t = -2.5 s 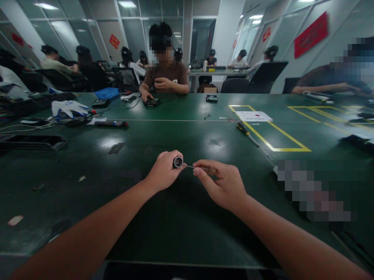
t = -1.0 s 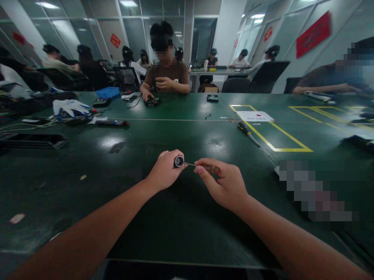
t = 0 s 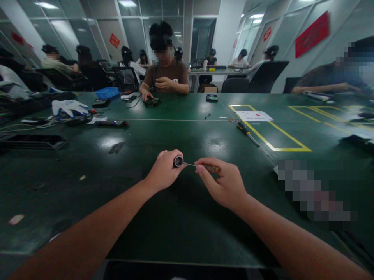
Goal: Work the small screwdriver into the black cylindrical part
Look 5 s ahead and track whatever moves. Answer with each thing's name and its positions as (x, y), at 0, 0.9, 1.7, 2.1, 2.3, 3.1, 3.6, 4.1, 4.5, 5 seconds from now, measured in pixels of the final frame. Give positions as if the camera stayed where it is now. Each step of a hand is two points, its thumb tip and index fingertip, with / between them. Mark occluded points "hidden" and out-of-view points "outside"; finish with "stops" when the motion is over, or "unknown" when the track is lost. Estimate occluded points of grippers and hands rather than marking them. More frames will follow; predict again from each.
small amber-handled screwdriver: (203, 166) (203, 166) (201, 161) (204, 165) (203, 165) (205, 160) stops
right hand: (198, 166)/(194, 165) (199, 166)/(194, 165) (202, 163)/(196, 160) (201, 163)/(198, 164) (200, 165)/(196, 165) (201, 158)/(199, 157) (205, 155)/(201, 154) (203, 159)/(199, 158) (203, 159)/(199, 157) (204, 156)/(201, 155)

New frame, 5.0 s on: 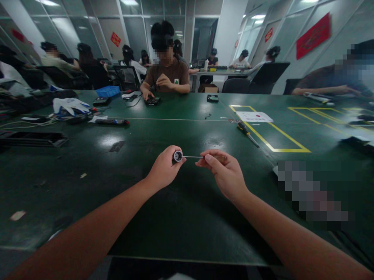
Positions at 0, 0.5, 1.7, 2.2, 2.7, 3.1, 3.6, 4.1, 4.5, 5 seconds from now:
small amber-handled screwdriver: (205, 158) (206, 156) (204, 163) (202, 165) (204, 161) stops
right hand: (205, 155)/(202, 154) (207, 155)/(203, 154) (201, 162)/(197, 161) (198, 166)/(193, 165) (202, 160)/(197, 159) (202, 160)/(198, 160) (203, 158)/(199, 158) stops

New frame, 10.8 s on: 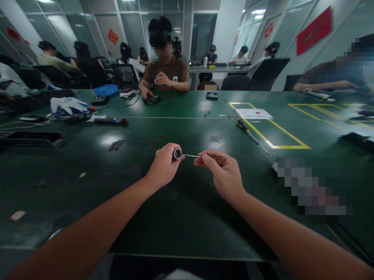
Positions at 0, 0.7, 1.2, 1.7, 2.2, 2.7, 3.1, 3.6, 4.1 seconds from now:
left hand: (182, 156)/(181, 153) (182, 157)/(181, 154) (182, 156)/(180, 153) (182, 155)/(180, 152) (182, 158)/(180, 152) (175, 151)/(181, 155) (173, 150)/(180, 156) (173, 150)/(181, 155) (177, 165)/(183, 155)

